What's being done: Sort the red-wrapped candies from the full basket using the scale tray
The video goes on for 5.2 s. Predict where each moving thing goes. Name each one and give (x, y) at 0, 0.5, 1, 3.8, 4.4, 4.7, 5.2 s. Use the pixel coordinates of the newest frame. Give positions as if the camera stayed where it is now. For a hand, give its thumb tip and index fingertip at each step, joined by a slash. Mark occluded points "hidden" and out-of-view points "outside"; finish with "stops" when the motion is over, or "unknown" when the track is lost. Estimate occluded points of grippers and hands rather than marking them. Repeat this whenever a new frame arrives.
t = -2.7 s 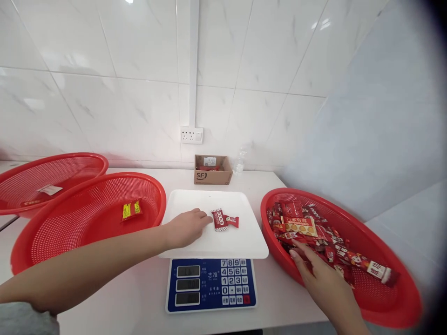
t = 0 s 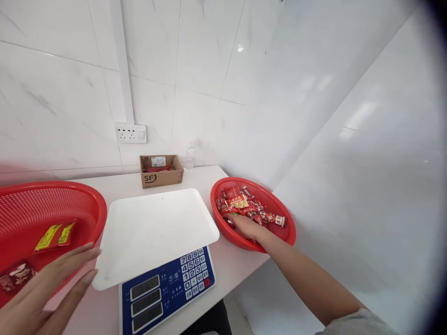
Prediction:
red packet with round white logo: hidden (246, 192) (163, 224) (143, 233) stops
dark red packet with white characters: hidden hidden hidden hidden (250, 206) (265, 196) (167, 232)
right hand: (230, 227)/(224, 218) (237, 194)/(239, 188) (148, 248)/(145, 221) unknown

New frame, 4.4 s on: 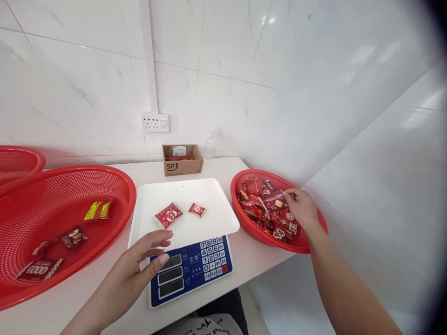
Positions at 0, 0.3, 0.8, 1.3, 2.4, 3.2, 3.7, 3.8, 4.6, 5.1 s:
dark red packet with white characters: (274, 200) (293, 190) (189, 216) (186, 215) hidden (185, 205) stops
red packet with white label: hidden hidden hidden hidden (179, 234) (189, 224) stops
left hand: (165, 252)/(170, 236) (160, 253)/(166, 238) (158, 253)/(164, 237) (150, 263)/(158, 247) (139, 270)/(146, 259) (144, 262)/(150, 254) (128, 274)/(133, 263) (132, 272)/(137, 262) (132, 276)/(137, 265) (135, 269)/(140, 259)
right hand: (285, 192)/(283, 194) (290, 186)/(288, 186) (195, 214)/(189, 215) (183, 193)/(181, 191) (170, 232)/(172, 201) (234, 217)/(228, 210) (201, 219)/(199, 209) (202, 219)/(201, 211) (161, 244)/(161, 225) (252, 212)/(248, 203)

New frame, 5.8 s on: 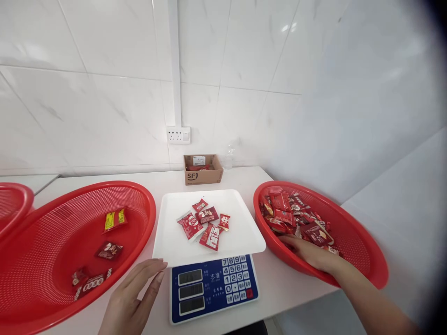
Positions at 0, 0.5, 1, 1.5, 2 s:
red packet with white dots: hidden hidden (290, 230) (285, 232) (291, 239)
right hand: (284, 249)/(270, 242) (285, 242)/(277, 242) (294, 232)/(290, 228) (288, 234)/(278, 221) (283, 234)/(282, 234)

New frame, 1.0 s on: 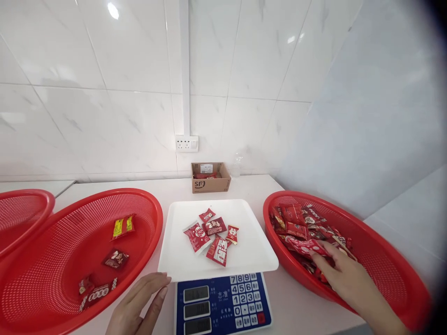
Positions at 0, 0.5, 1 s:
red packet with white dots: (305, 247) (299, 248) (308, 257)
right hand: (311, 249)/(306, 245) (303, 251)/(291, 235) (298, 251)/(297, 251)

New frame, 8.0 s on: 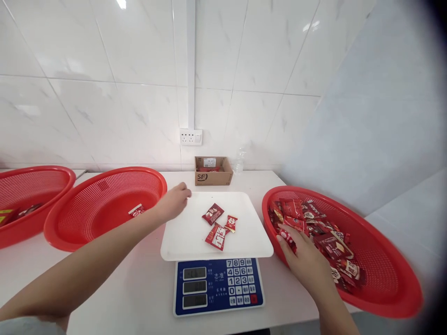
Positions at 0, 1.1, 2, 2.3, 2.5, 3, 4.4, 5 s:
small red wrapped candy: (189, 194) (131, 191) stops
red packet with white dots: (286, 238) (286, 238) (286, 238) (286, 238) (286, 238) (286, 238) (213, 219) (210, 223)
left hand: (184, 197)/(189, 199) (163, 187)/(167, 185) (174, 196)/(180, 193) (157, 191)/(159, 187) (200, 214)/(217, 209) (189, 209)/(204, 210) (150, 239)/(151, 228) (152, 238)/(155, 228)
right hand: (282, 234)/(279, 226) (282, 234)/(279, 226) (281, 234)/(278, 227) (280, 234)/(278, 227) (281, 234)/(279, 226) (280, 235)/(279, 228) (220, 217)/(220, 202) (208, 237)/(206, 220)

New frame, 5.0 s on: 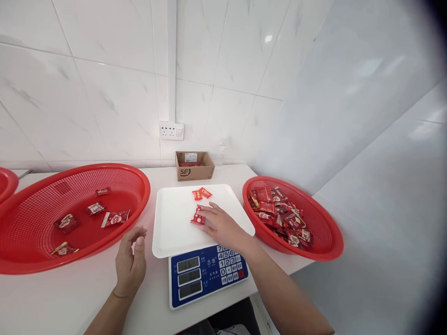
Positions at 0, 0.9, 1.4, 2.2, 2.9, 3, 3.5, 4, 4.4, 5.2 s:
small orange-red candy: (205, 193) (233, 187) hidden hidden hidden hidden hidden hidden hidden hidden
large red illustrated snack packet: hidden hidden hidden (241, 202) (196, 238) (189, 226) (178, 214) stops
left hand: (140, 238)/(142, 228) (140, 236)/(143, 229) (144, 235)/(147, 229) (139, 239)/(145, 233) (196, 239)/(197, 222) (190, 230)/(192, 215) unknown
right hand: (200, 228)/(196, 213) (235, 190)/(228, 185) unknown

